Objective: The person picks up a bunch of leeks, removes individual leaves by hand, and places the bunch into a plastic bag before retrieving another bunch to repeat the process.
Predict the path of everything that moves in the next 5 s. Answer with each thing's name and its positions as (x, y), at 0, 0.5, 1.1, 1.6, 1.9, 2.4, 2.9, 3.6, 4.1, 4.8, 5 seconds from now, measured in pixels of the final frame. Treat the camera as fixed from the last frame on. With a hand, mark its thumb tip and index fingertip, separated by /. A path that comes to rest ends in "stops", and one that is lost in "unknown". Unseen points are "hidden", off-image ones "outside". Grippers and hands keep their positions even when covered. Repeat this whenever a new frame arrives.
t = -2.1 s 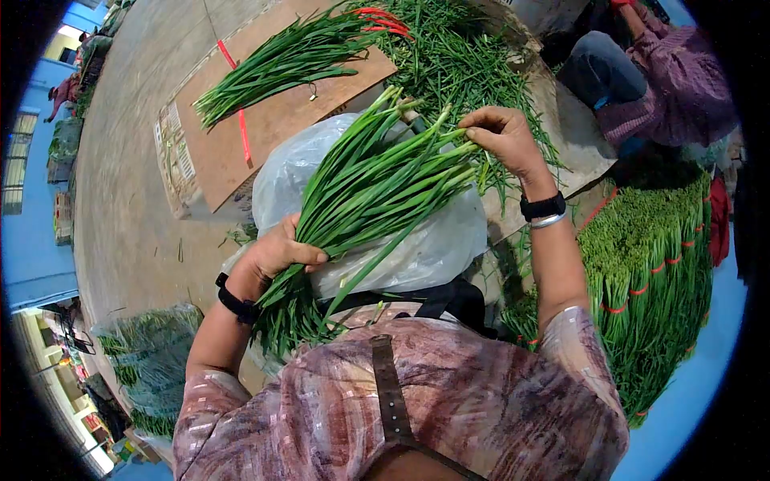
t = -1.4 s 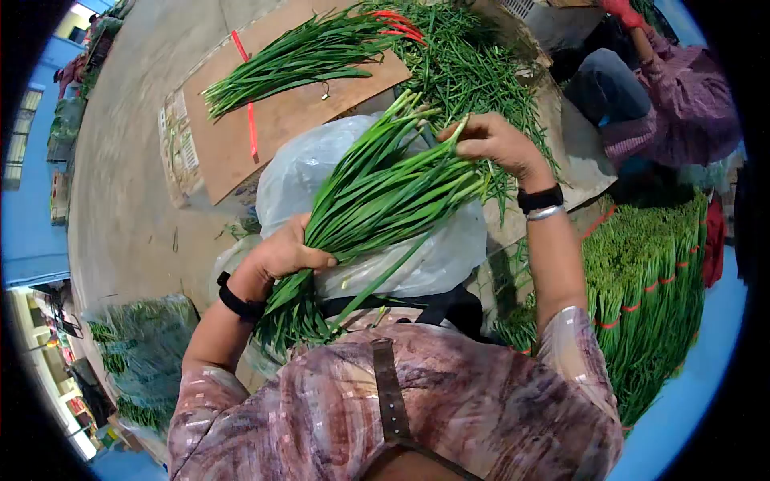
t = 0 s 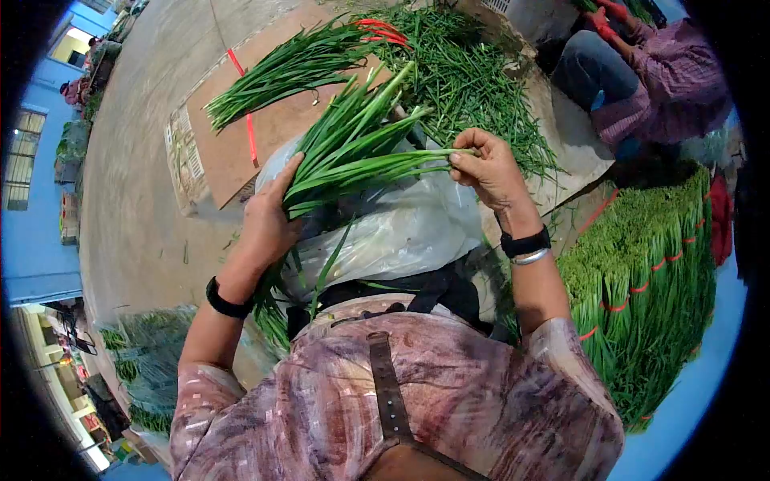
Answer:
bunch of green leeks: (337, 168) (339, 169) (339, 172) (341, 171) (339, 172) (336, 170) (320, 172) (324, 171) stops
left hand: (305, 214)/(300, 158) (308, 222)/(307, 159) (303, 221)/(308, 158) (308, 219)/(308, 160) (305, 218)/(306, 160) (304, 212)/(306, 157) (290, 212)/(292, 161) (286, 222)/(293, 163) (295, 218)/(298, 160) stops
right hand: (453, 153)/(455, 148) (454, 162)/(450, 146) (479, 164)/(474, 158) (507, 147)/(517, 142) (433, 178)/(437, 177) (450, 147)/(452, 127) (414, 176)/(415, 162) (489, 122)/(490, 127) (435, 150)/(438, 134) (545, 140)/(554, 133) (463, 162)/(458, 140)

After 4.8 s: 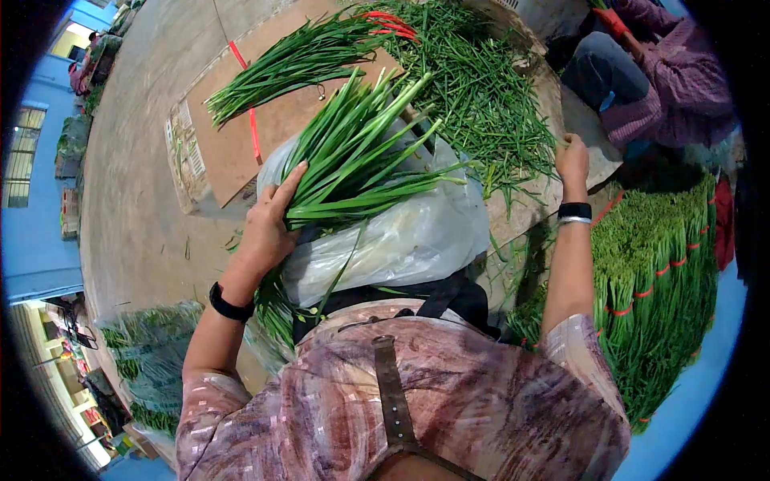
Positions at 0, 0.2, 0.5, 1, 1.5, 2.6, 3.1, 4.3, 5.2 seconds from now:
bunch of green leeks: (334, 176) (336, 173) (330, 176) (332, 173) (338, 180) (331, 184) (318, 184) (328, 188) (321, 187)
left hand: (297, 225)/(302, 163) (302, 222)/(304, 160) (298, 228)/(298, 165) (301, 226)/(301, 164) (293, 222)/(315, 179) (287, 209)/(313, 179) (276, 204)/(276, 162) (283, 204)/(313, 175) (284, 212)/(316, 187)
right hand: (557, 141)/(566, 135) (476, 164)/(472, 140) (528, 152)/(529, 146) (422, 151)/(425, 148) (506, 116)/(506, 118) (576, 137)/(572, 130) (442, 167)/(452, 157) (493, 124)/(502, 112) (442, 98)/(442, 80)

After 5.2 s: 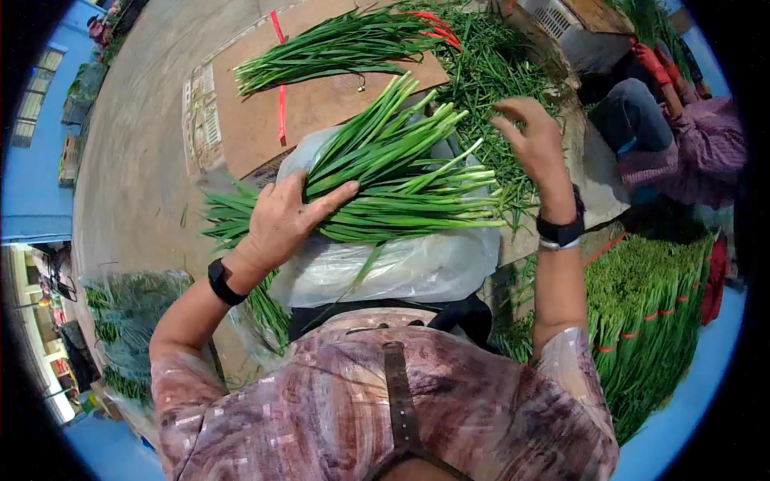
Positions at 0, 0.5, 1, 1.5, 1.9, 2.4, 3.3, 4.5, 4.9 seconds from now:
bunch of green leeks: (359, 186) (365, 189) (361, 190) (359, 190) (366, 188) (359, 191) (362, 216) (533, 101) (577, 141)
left hand: (313, 205)/(355, 185) (313, 206)/(350, 185) (313, 208)/(350, 187) (311, 204)/(340, 176) (309, 205)/(349, 182) (307, 202)/(328, 168) (309, 211)/(332, 179) (449, 37)/outside (467, 185)/(462, 109)
right hand: (493, 120)/(496, 102) (460, 161)/(473, 148) (511, 112)/(515, 111) (431, 137)/(436, 136) (527, 123)/(530, 126) (450, 148)/(450, 142) (482, 201)/(478, 188) (532, 70)/(514, 48) (597, 111)/(560, 87)

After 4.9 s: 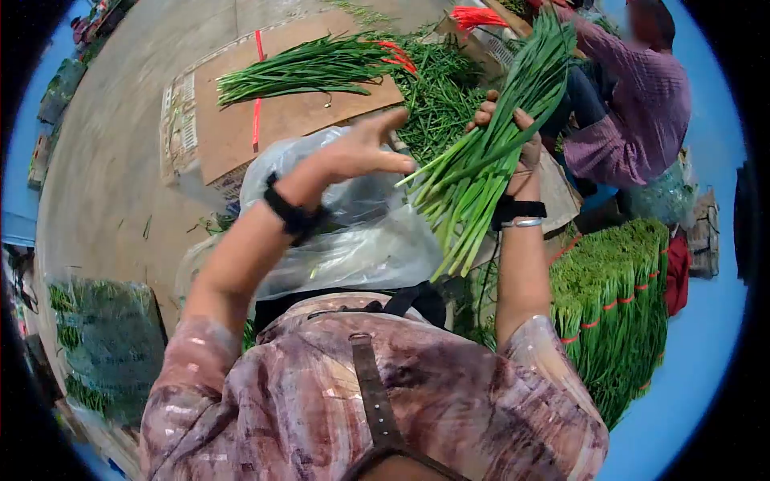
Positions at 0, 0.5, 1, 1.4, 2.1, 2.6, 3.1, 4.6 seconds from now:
bunch of green leeks: (505, 135) (374, 90) (321, 80) (309, 72) (311, 67) (344, 49) (312, 87) (302, 82)
left hand: (412, 167)/(410, 115) (365, 158)/(386, 141) (320, 94)/(338, 93) (327, 99)/(343, 100) (329, 111)/(341, 108) (347, 126)/(355, 115) (362, 142)/(366, 138) (325, 147)/(344, 146)
right hand: (520, 109)/(490, 93) (384, 52)/(346, 56) (355, 53)/(338, 63) (329, 60)/(325, 68) (332, 74)/(310, 91) (334, 83)/(332, 77) (309, 115)/(318, 85) (347, 2)/(345, 3)

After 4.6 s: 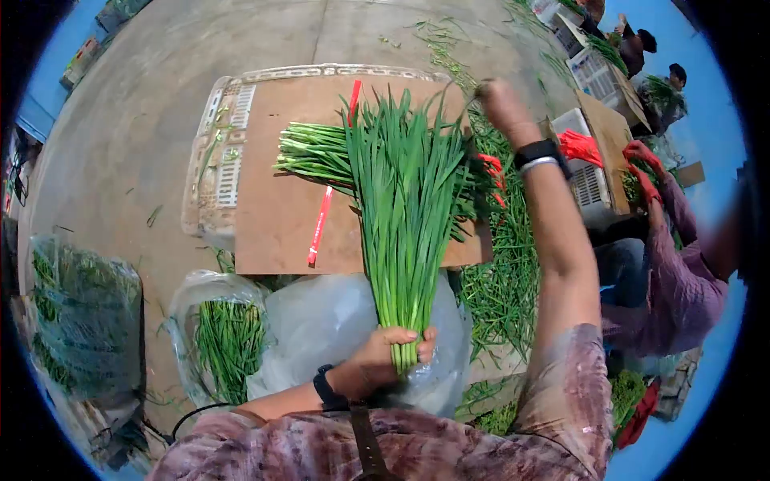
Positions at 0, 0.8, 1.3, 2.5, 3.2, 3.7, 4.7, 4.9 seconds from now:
bunch of green leeks: (404, 216) (409, 276) (413, 260) (407, 248) (408, 247) (408, 246) (410, 253) (410, 253)
left hand: (410, 335)/(428, 335) (415, 338)/(430, 332) (432, 322)/(433, 322) (424, 326)/(435, 317) (422, 332)/(436, 313) (423, 338)/(436, 319) (419, 332)/(429, 321) (420, 331)/(431, 321)
right hand: (482, 96)/(478, 95) (693, 203)/(693, 194) unknown

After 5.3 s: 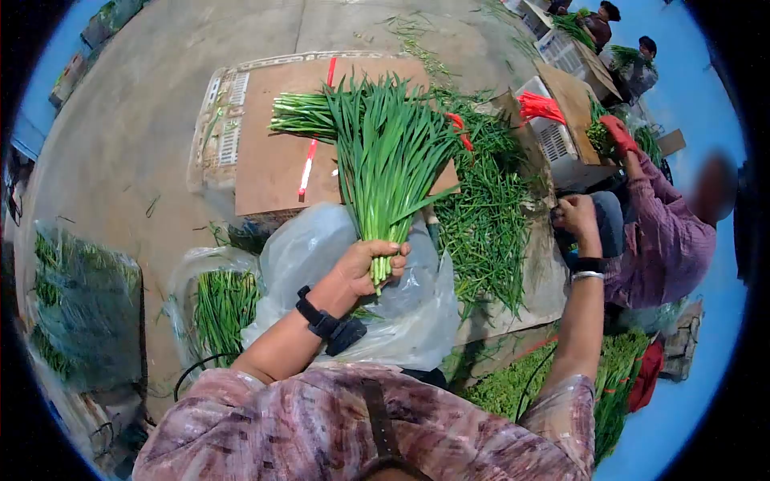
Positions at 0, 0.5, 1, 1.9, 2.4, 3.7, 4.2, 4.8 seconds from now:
bunch of green leeks: (385, 178) (331, 263) (317, 278) (314, 282) (306, 293) (307, 277) (309, 272) (314, 270)
left hand: (395, 246)/(407, 236) (255, 343)/(266, 318) (232, 357)/(246, 337) (233, 365)/(248, 352) (239, 370)/(253, 352) (297, 340)/(302, 330) (296, 341)/(302, 332) (276, 340)/(292, 337)
right hand: (562, 202)/(564, 205) (545, 239)/(542, 237) (512, 242)/(504, 237) (469, 261)/(472, 243) (422, 300)/(415, 291) (542, 320)/(534, 310) (560, 296)/(552, 293) (549, 249)/(554, 232)

